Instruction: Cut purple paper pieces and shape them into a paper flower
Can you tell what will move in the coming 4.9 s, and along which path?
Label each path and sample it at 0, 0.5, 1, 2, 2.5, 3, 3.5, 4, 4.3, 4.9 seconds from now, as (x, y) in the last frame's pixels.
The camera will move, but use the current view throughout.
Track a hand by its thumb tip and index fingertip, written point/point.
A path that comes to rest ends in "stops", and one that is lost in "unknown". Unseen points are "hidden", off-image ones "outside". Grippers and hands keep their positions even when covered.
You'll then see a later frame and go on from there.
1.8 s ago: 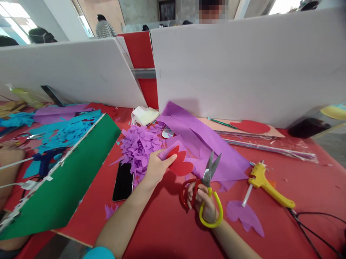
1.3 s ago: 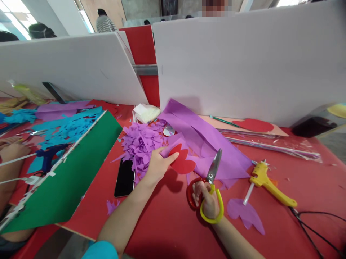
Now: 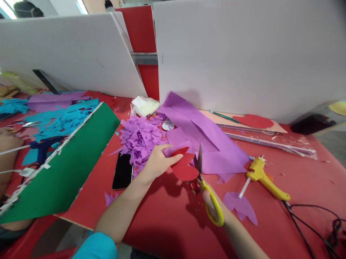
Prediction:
scissors with yellow and red handles: (201, 179) (201, 179) (201, 179) (201, 180) (213, 175) (221, 179) (226, 178) (227, 181) stops
red petal template: (184, 165) (186, 169) (186, 169) (186, 168) (187, 186) (192, 177) (193, 178) (195, 178) stops
folded purple paper strip: (176, 150) (179, 151) (180, 150) (179, 150) (193, 161) (194, 161) (196, 161) stops
left hand: (182, 155)/(181, 152) (183, 159)/(181, 155) (186, 161)/(186, 157) (184, 159)/(185, 152) (188, 176)/(196, 163) (190, 172)/(189, 167) (190, 173)/(186, 172) (191, 173)/(193, 165) (194, 177)/(199, 157) (195, 179)/(205, 174)
right hand: (205, 191)/(189, 180) (203, 190)/(190, 180) (205, 190)/(191, 180) (203, 189)/(190, 185) (195, 180)/(196, 180) (198, 175)/(204, 177) (202, 174)/(213, 181) (202, 174)/(209, 177) (203, 174)/(209, 177) (202, 175)/(211, 183)

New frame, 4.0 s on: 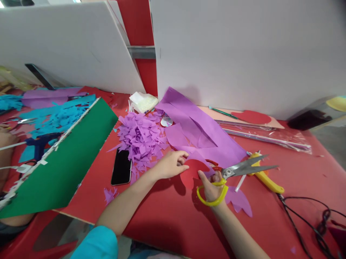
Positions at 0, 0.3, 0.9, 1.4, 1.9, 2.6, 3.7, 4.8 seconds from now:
scissors with yellow and red handles: (224, 175) (226, 176) (224, 176) (219, 173) (199, 172) stops
red petal template: (192, 173) (195, 172) (194, 174) (186, 161) (179, 147) (184, 152) (188, 154) (185, 150)
folded purple paper strip: (195, 155) (197, 155) (196, 157) (191, 146) (184, 132) (188, 137) (189, 138) (187, 135)
left hand: (189, 168)/(191, 160) (191, 172)/(197, 152) (193, 174)/(203, 169) (183, 161)/(194, 154) (178, 149)/(182, 138) (184, 154)/(189, 143) (186, 155)/(190, 145) (184, 153)/(188, 142)
right hand: (199, 169)/(206, 172) (201, 169)/(206, 171) (200, 169)/(208, 177) (198, 170)/(200, 169) (195, 178)/(186, 174) (201, 180)/(184, 175) (205, 177)/(187, 179) (204, 178)/(185, 175)

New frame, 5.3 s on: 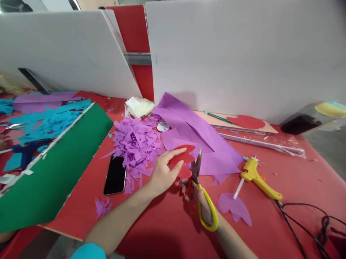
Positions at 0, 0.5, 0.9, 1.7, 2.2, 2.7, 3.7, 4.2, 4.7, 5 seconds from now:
right hand: (199, 186)/(181, 182) (201, 188)/(182, 184) (201, 187)/(181, 183) (201, 187)/(183, 185) (199, 186)/(185, 192) (200, 186)/(183, 185) (199, 188)/(183, 187) stops

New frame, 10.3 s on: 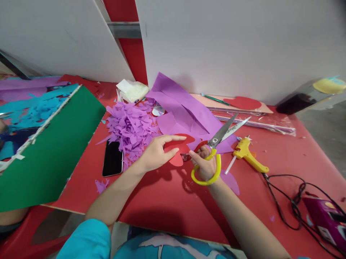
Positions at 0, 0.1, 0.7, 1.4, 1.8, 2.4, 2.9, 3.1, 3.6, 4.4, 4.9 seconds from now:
scissors with yellow and red handles: (210, 147) (209, 145) (206, 143) (205, 140) (207, 140) (207, 141) (207, 140) (207, 141) (206, 141) (183, 165) (184, 161)
red petal template: (179, 150) (179, 149) (175, 145) (174, 144) (172, 142) (172, 142) (172, 142) (173, 143) (171, 143) (163, 139) (168, 140)
folded purple paper strip: (187, 134) (187, 133) (178, 133) (175, 131) (173, 129) (173, 128) (173, 128) (174, 130) (173, 130) (163, 122) (168, 125)
left hand: (177, 148)/(185, 138) (177, 148)/(186, 139) (181, 149)/(177, 138) (178, 144)/(172, 145) (177, 144)/(172, 142) (177, 144)/(168, 145) (177, 145)/(166, 147) (177, 145)/(168, 146) (176, 142)/(171, 143) (168, 137)/(167, 137) (172, 139)/(172, 138)
right hand: (188, 149)/(194, 152) (186, 149)/(194, 150) (181, 148)/(186, 142) (180, 144)/(188, 143) (182, 144)/(190, 142) (181, 142)/(189, 142) (181, 142)/(187, 139) (181, 143)/(187, 138) (181, 143)/(187, 141) (178, 177)/(172, 169) (179, 169)/(172, 164)

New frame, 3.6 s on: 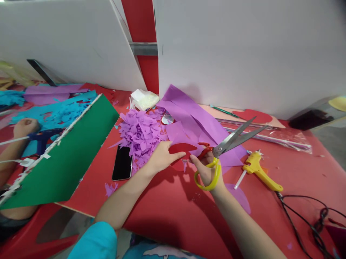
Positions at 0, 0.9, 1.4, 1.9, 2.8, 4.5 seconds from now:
scissors with yellow and red handles: (216, 153) (193, 175) (193, 171) (194, 170) hidden (197, 173)
red petal template: (182, 153) (174, 149) (179, 150) (180, 149) (181, 149) (181, 152)
folded purple paper strip: (184, 140) (175, 132) (179, 135) (179, 134) (181, 135) (182, 136)
left hand: (187, 152)/(181, 153) (179, 147)/(178, 147) (183, 149)/(182, 148) (184, 148)/(181, 147) (186, 150)/(182, 150) (184, 150)/(181, 145)
right hand: (191, 153)/(197, 152) (187, 188)/(180, 178) (188, 179)/(180, 174) (194, 175)/(180, 174) unknown

